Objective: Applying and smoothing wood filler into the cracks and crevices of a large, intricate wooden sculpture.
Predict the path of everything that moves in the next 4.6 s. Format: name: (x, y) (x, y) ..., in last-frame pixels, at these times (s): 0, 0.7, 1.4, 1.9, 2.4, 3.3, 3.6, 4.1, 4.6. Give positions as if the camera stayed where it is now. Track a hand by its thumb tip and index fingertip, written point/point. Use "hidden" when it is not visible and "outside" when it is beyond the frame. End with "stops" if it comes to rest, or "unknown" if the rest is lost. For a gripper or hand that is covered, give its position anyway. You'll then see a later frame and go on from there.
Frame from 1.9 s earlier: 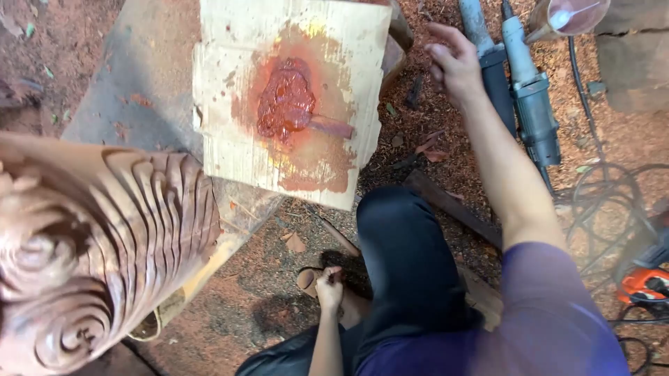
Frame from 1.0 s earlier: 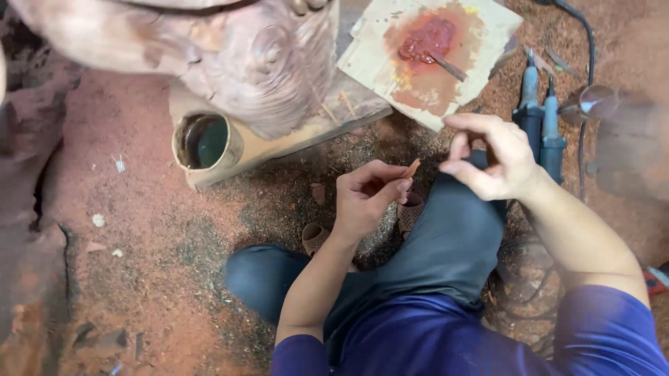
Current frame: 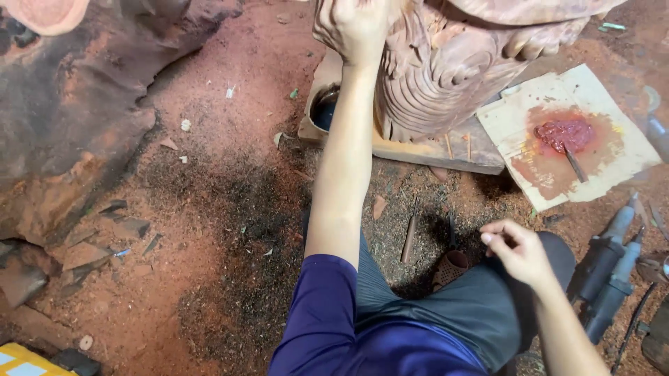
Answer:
right hand: (486, 239)/(483, 233) (469, 258)/(465, 254) (464, 261)/(459, 255) (465, 258)/(459, 252) (465, 257)/(462, 250) (530, 214)/(547, 198) (520, 209)/(533, 196) stops

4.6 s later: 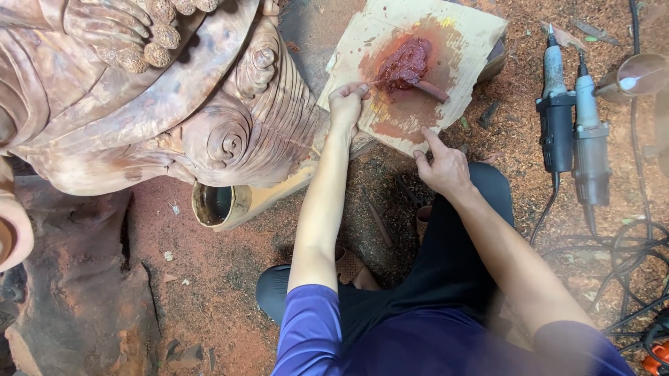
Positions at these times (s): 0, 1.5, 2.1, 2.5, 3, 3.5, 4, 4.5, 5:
small wooden applicator stick: (369, 87) (377, 98) (373, 102) (375, 103) (374, 107) (376, 99) (361, 101) (341, 103) (301, 131)
flat brown mixing spatula: (431, 90) (431, 90) (426, 88) (416, 84) (422, 81) (415, 77) (403, 97) (408, 94) (406, 103)
left hand: (365, 89)/(367, 88) (374, 107)/(372, 110) (369, 104)/(372, 101) (366, 109)/(369, 106) (370, 110)/(371, 109) (375, 103)/(376, 101) (385, 91)/(383, 94) (335, 113)/(336, 110) (297, 143)/(298, 140)
right hand: (417, 155)/(420, 130) (417, 158)/(419, 133) (430, 104)/(440, 87) (433, 87)/(441, 87) (435, 77)/(430, 87) (434, 79)/(431, 78) (421, 99)/(423, 95) (431, 99)/(433, 94) (418, 111)/(420, 104)

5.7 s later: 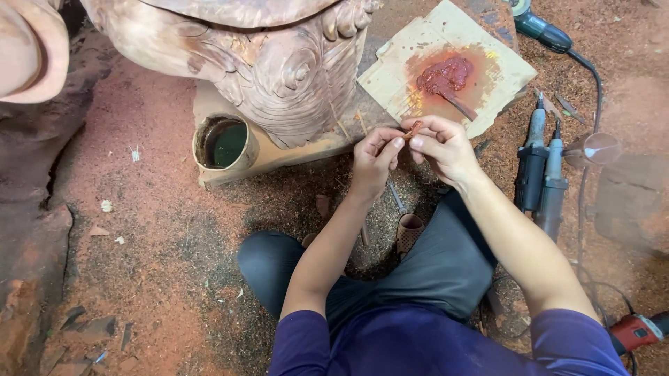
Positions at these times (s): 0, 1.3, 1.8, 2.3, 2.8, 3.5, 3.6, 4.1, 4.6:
small wooden applicator stick: (412, 132) (344, 154) (338, 159) hidden hidden hidden hidden hidden hidden
left hand: (401, 138)/(402, 134) (332, 164)/(336, 161) (325, 167)/(328, 166) (159, 62)/(147, 55) (132, 18)/(113, 6) (134, 6)/(158, 29) (137, 3)/(158, 25) outside/(147, 9) outside/(147, 17)
right hand: (412, 139)/(408, 121) (376, 175)/(359, 121) (379, 171)/(350, 129) (397, 187)/(383, 170) (402, 202)/(384, 191) (402, 216)/(388, 204) (402, 217)/(389, 204) (401, 221)/(389, 212) (407, 221)/(391, 208)

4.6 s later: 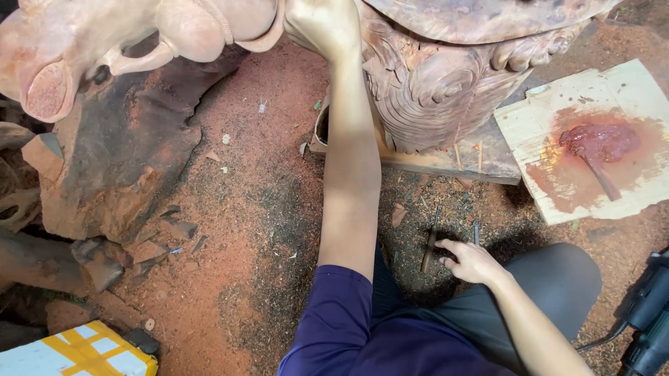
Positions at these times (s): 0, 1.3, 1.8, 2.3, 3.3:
left hand: outside (326, 152)/(325, 147) (328, 146)/(328, 141) (336, 122)/(339, 116) (318, 125)/(318, 116)
right hand: (450, 261)/(440, 242) (359, 130)/(361, 126) (353, 133)/(355, 127) (356, 128)/(359, 124) (353, 120)/(353, 114)

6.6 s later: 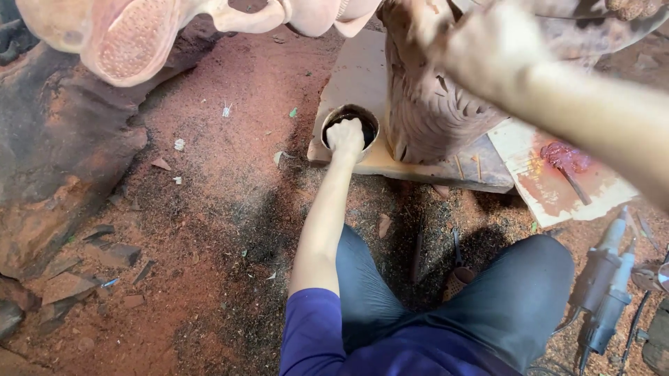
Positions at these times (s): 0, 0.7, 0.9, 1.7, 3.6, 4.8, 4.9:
left hand: (354, 133)/(355, 132) (331, 161)/(328, 159) (326, 159)/(325, 158) (325, 154)/(324, 152) (352, 163)/(353, 157) (336, 160)/(339, 154) (335, 159)/(337, 154)

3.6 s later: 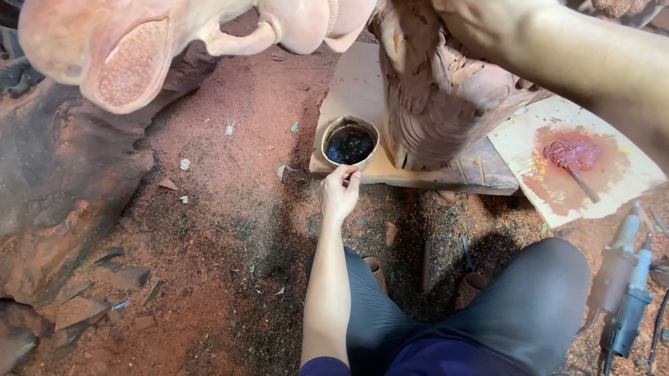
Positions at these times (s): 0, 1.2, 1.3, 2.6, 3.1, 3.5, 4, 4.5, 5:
left hand: (357, 175)/(358, 170) (341, 173)/(344, 167) (340, 172)/(342, 167) (359, 168)/(359, 164) unknown
right hand: (472, 23)/outside (382, 144)/(380, 142) (366, 152)/(366, 150) unknown

